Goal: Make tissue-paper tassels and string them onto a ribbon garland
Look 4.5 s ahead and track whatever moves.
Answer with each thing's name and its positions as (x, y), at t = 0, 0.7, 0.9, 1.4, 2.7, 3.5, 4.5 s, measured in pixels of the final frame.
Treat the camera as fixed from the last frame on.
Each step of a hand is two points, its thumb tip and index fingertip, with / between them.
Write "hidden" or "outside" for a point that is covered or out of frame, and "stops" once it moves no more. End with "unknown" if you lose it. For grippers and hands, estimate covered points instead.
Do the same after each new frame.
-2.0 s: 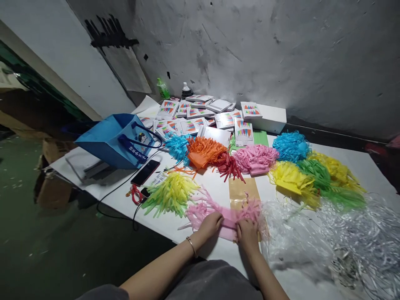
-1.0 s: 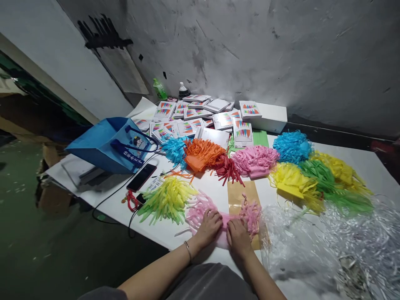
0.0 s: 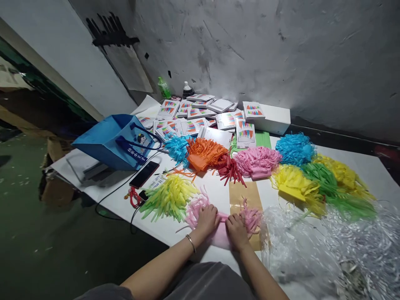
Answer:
pink fringed tissue-paper tassel: (223, 217) (223, 222) (224, 221) (223, 218) (226, 219) (297, 235) (290, 273)
left hand: (220, 217)/(218, 214) (216, 224)/(217, 225) (216, 219)/(216, 221) (220, 223)/(221, 225) (222, 226)/(224, 226) (230, 227)/(232, 226) (303, 278)/(290, 281)
right hand: (228, 222)/(227, 225) (232, 225)/(230, 226) (232, 222)/(231, 221) (224, 224)/(223, 225) (227, 223)/(224, 225) (323, 258)/(315, 248) (303, 279)/(295, 269)

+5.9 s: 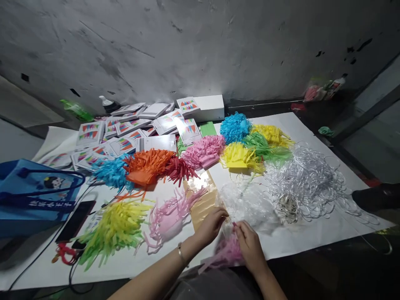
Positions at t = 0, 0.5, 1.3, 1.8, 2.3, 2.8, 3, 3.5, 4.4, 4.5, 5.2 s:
pink fringed tissue-paper tassel: (229, 248) (241, 248) (244, 252) (241, 254) (238, 251) (237, 245) (237, 243) (237, 245) (214, 257) (209, 259) (174, 272)
left hand: (226, 219)/(230, 222) (230, 217)/(233, 220) (242, 218)/(242, 221) (241, 219)/(244, 218) (243, 219)/(243, 219) (249, 227)/(245, 224) (249, 229)/(245, 225) (243, 227)/(239, 223) (212, 250)/(209, 246) (202, 255)/(203, 252) (146, 258)/(151, 258)
right hand: (235, 225)/(231, 231) (257, 236)/(252, 238) (261, 248)/(256, 241) (258, 247)/(251, 244) (254, 243)/(247, 240) (252, 228)/(247, 225) (249, 227)/(245, 225) (249, 231)/(244, 229) (213, 248)/(210, 249) (206, 253)/(204, 253) (169, 259)/(169, 257)

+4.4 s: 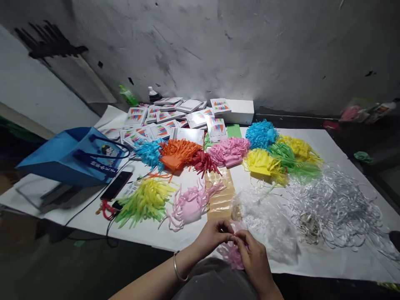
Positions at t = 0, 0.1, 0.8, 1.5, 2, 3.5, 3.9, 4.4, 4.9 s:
pink fringed tissue-paper tassel: (234, 248) (228, 249) (193, 251) (128, 206) stops
pink fringed tissue-paper tassel: (190, 206) (190, 206) (190, 206) (195, 207) (197, 209) (200, 205) (200, 204) (200, 205) (199, 209)
left hand: (238, 239)/(233, 235) (229, 241)/(227, 240) (176, 230)/(180, 231) (187, 202)/(187, 194) (187, 220)/(194, 212) (194, 200)/(194, 204) (196, 204)/(194, 201) (196, 212)/(197, 209) (193, 212)/(196, 212)
right hand: (238, 238)/(234, 239) (230, 241)/(227, 241) (194, 237)/(193, 236) (201, 217)/(195, 216) (203, 213)/(207, 203) (206, 199)/(207, 198) (204, 209)/(201, 209) (204, 209)/(202, 211) (206, 209)/(204, 211)

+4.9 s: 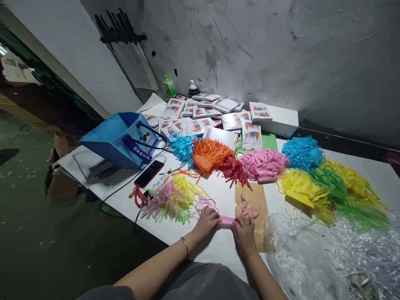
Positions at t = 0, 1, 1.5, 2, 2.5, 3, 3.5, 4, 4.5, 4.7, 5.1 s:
pink fringed tissue-paper tassel: (226, 222) (224, 223) (226, 223) (224, 222) (224, 224) (226, 224) (225, 224) (235, 260) (259, 281) (266, 279) outside
left hand: (220, 223)/(222, 223) (222, 220)/(223, 222) (219, 220)/(219, 223) (221, 221)/(221, 220) (222, 224)/(220, 224) (221, 220)/(221, 222) (224, 223)/(224, 228) (247, 256)/(243, 254) (272, 263)/(266, 260) (275, 266)/(271, 263) (293, 277)/(285, 281)
right hand: (234, 224)/(232, 225) (227, 224)/(226, 224) (235, 222)/(233, 224) (229, 224)/(228, 227) (230, 226)/(228, 227) (233, 221)/(232, 222) (229, 224)/(226, 226) (252, 252)/(245, 250) (267, 264)/(262, 253) (273, 268)/(269, 255) (295, 290)/(285, 297)

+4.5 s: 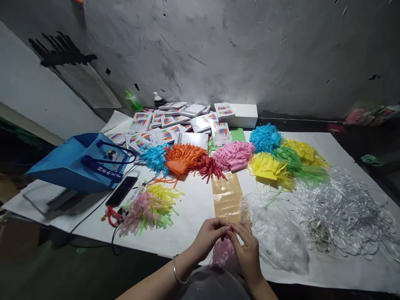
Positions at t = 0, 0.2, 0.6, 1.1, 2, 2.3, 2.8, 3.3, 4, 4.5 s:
pink fringed tissue-paper tassel: (224, 247) (229, 244) (244, 262) (262, 274) (259, 274) (259, 274) (262, 263) (260, 256) (254, 260) (247, 259)
left hand: (232, 229)/(230, 230) (236, 231)/(236, 231) (254, 237)/(250, 243) (264, 225)/(264, 230) (258, 224)/(260, 228) (257, 222)/(259, 222) (269, 228)/(264, 226) (271, 234)/(266, 232) (261, 237)/(256, 236) (251, 238)/(248, 237)
right hand: (231, 232)/(227, 225) (237, 234)/(231, 225) (257, 246)/(252, 256) (279, 267)/(273, 275) (277, 265)/(268, 266) (277, 266)/(268, 266) (279, 252)/(270, 253) (272, 242)/(267, 250) (261, 241)/(258, 252) (250, 241)/(246, 250)

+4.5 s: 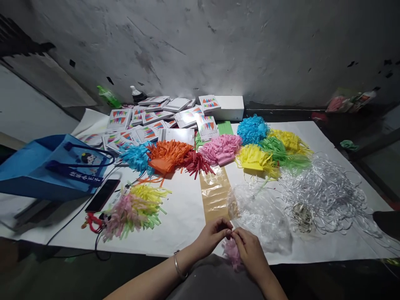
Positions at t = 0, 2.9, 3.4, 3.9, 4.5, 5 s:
pink fringed tissue-paper tassel: (232, 250) (121, 205) stops
red fringed tissue-paper stack: (197, 163) (196, 160) (195, 166) (193, 178) (195, 205) (192, 225)
left hand: (233, 231)/(231, 230) (190, 171)/(192, 163) unknown

